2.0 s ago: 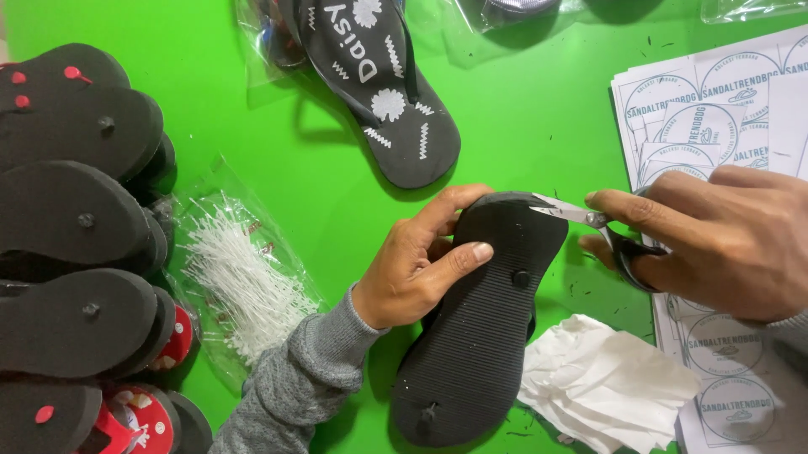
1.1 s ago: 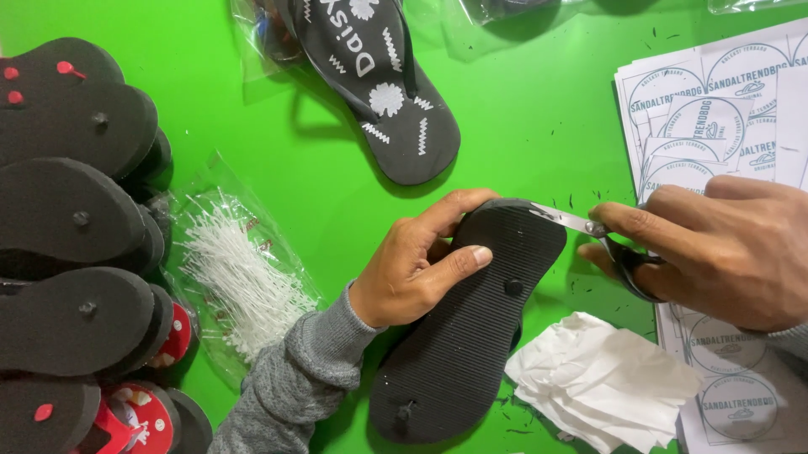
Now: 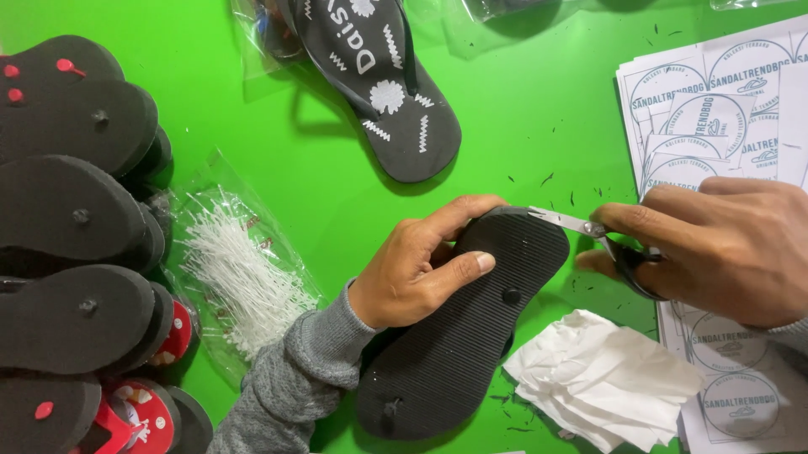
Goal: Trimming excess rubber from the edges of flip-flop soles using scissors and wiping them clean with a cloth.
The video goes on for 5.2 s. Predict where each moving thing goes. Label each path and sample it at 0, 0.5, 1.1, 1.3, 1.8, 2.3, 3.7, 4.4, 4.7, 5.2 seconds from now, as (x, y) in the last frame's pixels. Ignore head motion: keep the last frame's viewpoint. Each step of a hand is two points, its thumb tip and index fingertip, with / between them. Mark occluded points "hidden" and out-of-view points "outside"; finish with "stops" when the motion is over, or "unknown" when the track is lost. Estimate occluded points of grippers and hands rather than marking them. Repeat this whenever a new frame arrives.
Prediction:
black flip-flop with ribbed sole: (457, 325) (455, 327) (455, 328) (453, 329) (452, 330) (448, 331) (447, 337) stops
black-handled scissors: (609, 242) (606, 250) (608, 254) (608, 252) (610, 254) (610, 254) (610, 257) stops
left hand: (489, 257)/(506, 208) (490, 258)/(510, 212) (491, 260)/(511, 213) (490, 259)/(511, 211) (494, 263)/(514, 222) (493, 265)/(515, 222) (496, 275)/(520, 228) (498, 277)/(522, 233) (498, 278)/(522, 229) (500, 280)/(524, 237)
right hand: (594, 273)/(603, 223) (596, 277)/(604, 231) (591, 281)/(605, 234) (589, 276)/(611, 238) (598, 289)/(605, 233) (600, 284)/(612, 240) (587, 298)/(606, 236) (602, 290)/(611, 241) (592, 298)/(606, 240) (601, 288)/(615, 244)

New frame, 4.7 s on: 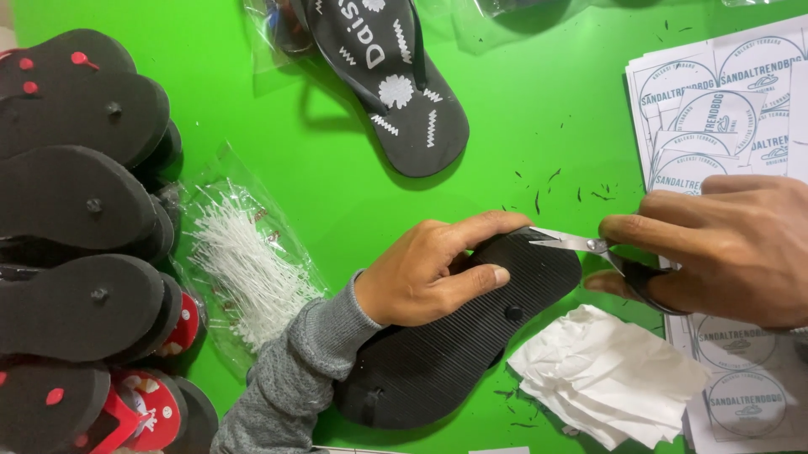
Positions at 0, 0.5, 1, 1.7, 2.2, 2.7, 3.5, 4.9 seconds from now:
black flip-flop with ribbed sole: (452, 332) (453, 334) (467, 298) (423, 250) (429, 253) (428, 254) (427, 260) (421, 260)
black-handled scissors: (614, 257) (616, 256) (659, 213) (614, 230) (612, 238) (618, 239) (622, 247) (623, 257)
left hand: (502, 272)/(526, 224) (504, 274)/(528, 232) (517, 258)/(511, 237) (519, 209)/(490, 194) (569, 249)/(496, 210) (569, 249)/(496, 214) (574, 269)/(498, 231) (570, 286)/(503, 237)
right hand: (596, 294)/(611, 236) (605, 284)/(619, 241) (625, 271)/(631, 196) (589, 235)/(616, 196) (586, 234)/(617, 213) (600, 246)/(621, 221) (608, 260)/(631, 234) (608, 282)/(626, 236)

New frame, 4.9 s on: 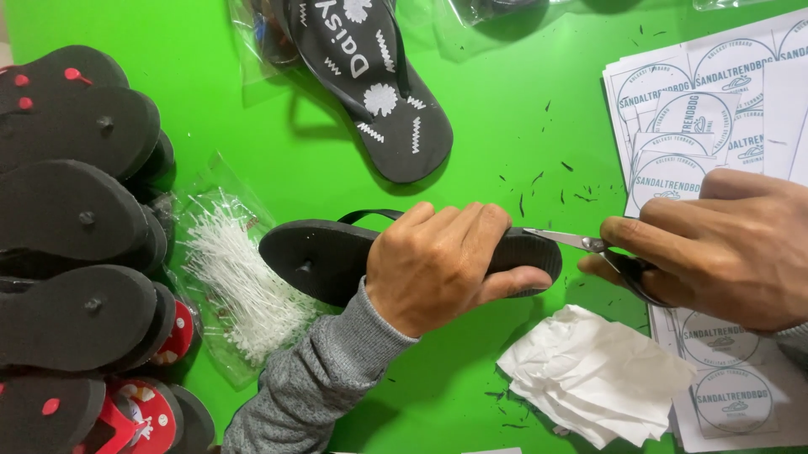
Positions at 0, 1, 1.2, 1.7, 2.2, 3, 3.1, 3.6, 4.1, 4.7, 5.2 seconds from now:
black flip-flop with ribbed sole: (409, 262) (406, 261) (408, 261) (409, 261) (446, 176) (423, 189) (418, 189) (419, 179) (370, 181) stops
black-handled scissors: (610, 255) (607, 261) (607, 261) (607, 256) (723, 172) (643, 219) (652, 201) (660, 194) (628, 223) (626, 230) (623, 229)
left hand: (554, 284)/(489, 237) (553, 292)/(491, 243) (555, 291)/(493, 242) (561, 296)/(495, 252) (557, 335)/(492, 303) (498, 255)/(533, 232) (515, 261)/(549, 255) (529, 300)/(537, 234) (495, 257)/(498, 232) stops
right hand: (595, 280)/(612, 235) (591, 293)/(609, 233) (594, 289)/(612, 233) (586, 305)/(568, 243) (657, 199)/(648, 196) (599, 249)/(584, 235) (604, 230)/(598, 226) (611, 224)/(603, 210) (589, 258)/(613, 195) (590, 247)/(625, 208) (584, 258)/(622, 206)

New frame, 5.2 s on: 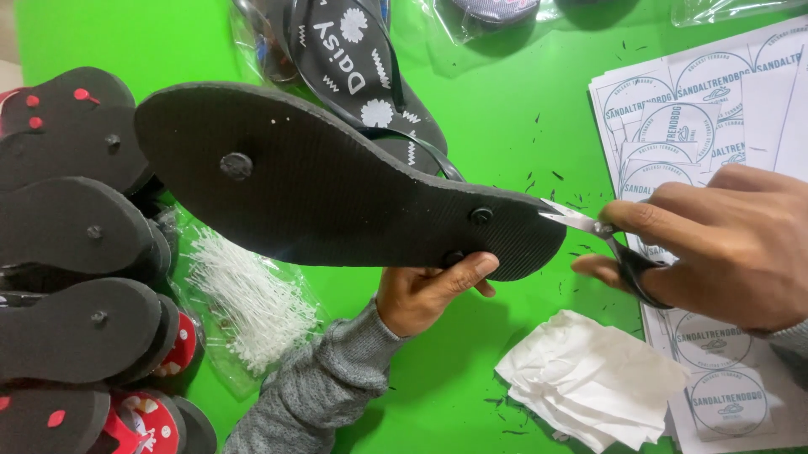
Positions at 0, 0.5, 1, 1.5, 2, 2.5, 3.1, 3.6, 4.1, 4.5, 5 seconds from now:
black flip-flop with ribbed sole: (371, 202) (373, 196) (373, 199) (377, 195) (380, 196) (385, 196) (387, 196) (387, 195) (391, 196) (387, 197) (395, 197)
black-handled scissors: (615, 241) (615, 241) (614, 244) (615, 242) (618, 247) (616, 250) (615, 250) (616, 251) (615, 256) stops
left hand: (491, 266)/(494, 245) (491, 264)/(492, 248) (492, 266)/(493, 245) (492, 265)/(495, 245) (494, 269)/(495, 251) (498, 272)/(501, 257) (498, 274)/(503, 260) (500, 276)/(503, 265) (500, 277)/(504, 264) (499, 275)/(502, 264) (501, 283)/(501, 275)
right hand: (578, 270)/(613, 219) (576, 259)/(620, 223) (575, 276)/(613, 223) (581, 274)/(618, 222) (586, 265)/(628, 232) (582, 276)/(622, 229) (575, 288)/(616, 228) (585, 278)/(620, 234) (582, 272)/(628, 240) (586, 278)/(622, 243) (580, 282)/(624, 240)

